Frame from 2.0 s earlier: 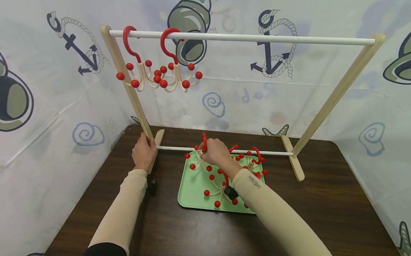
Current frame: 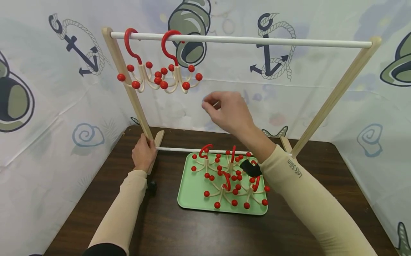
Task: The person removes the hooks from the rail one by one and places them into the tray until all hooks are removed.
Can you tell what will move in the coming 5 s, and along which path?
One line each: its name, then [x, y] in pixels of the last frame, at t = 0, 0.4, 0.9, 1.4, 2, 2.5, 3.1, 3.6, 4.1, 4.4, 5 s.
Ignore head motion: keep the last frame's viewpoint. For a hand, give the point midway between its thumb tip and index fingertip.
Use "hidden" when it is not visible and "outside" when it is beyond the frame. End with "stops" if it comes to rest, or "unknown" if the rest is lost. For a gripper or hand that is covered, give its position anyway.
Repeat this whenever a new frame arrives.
red and cream multi-prong hook: [177, 70] [177, 70] [176, 70] [174, 70] [192, 63] [204, 58] [206, 122] [191, 167] [188, 177] [188, 178] [193, 175]
right hand: [197, 105] [178, 70] [173, 71] [170, 76] [185, 65] [199, 60] [201, 121] [185, 167] [182, 176] [184, 178] [191, 173]

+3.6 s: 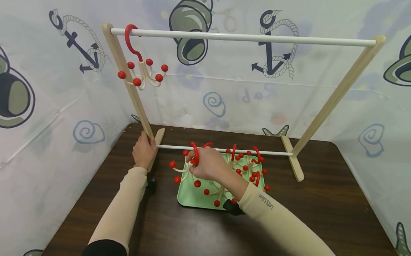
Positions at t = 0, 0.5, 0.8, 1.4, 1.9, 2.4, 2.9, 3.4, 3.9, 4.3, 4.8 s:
red and cream multi-prong hook: [191, 166] [188, 175] [188, 176] [193, 174] stops
right hand: [185, 165] [182, 174] [184, 176] [191, 172] [191, 175] [195, 173] [195, 154] [157, 87] [139, 71] [137, 69] [141, 70]

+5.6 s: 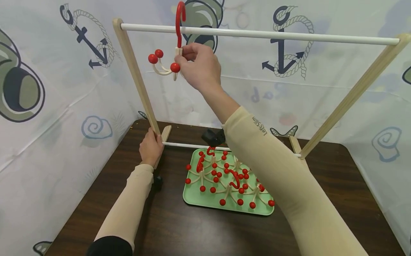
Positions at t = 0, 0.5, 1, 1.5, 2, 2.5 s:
red and cream multi-prong hook: [179, 53] [194, 84] [191, 168] [196, 198] [202, 195] [198, 188]
right hand: [173, 56] [186, 89] [185, 166] [191, 199] [195, 193] [192, 185]

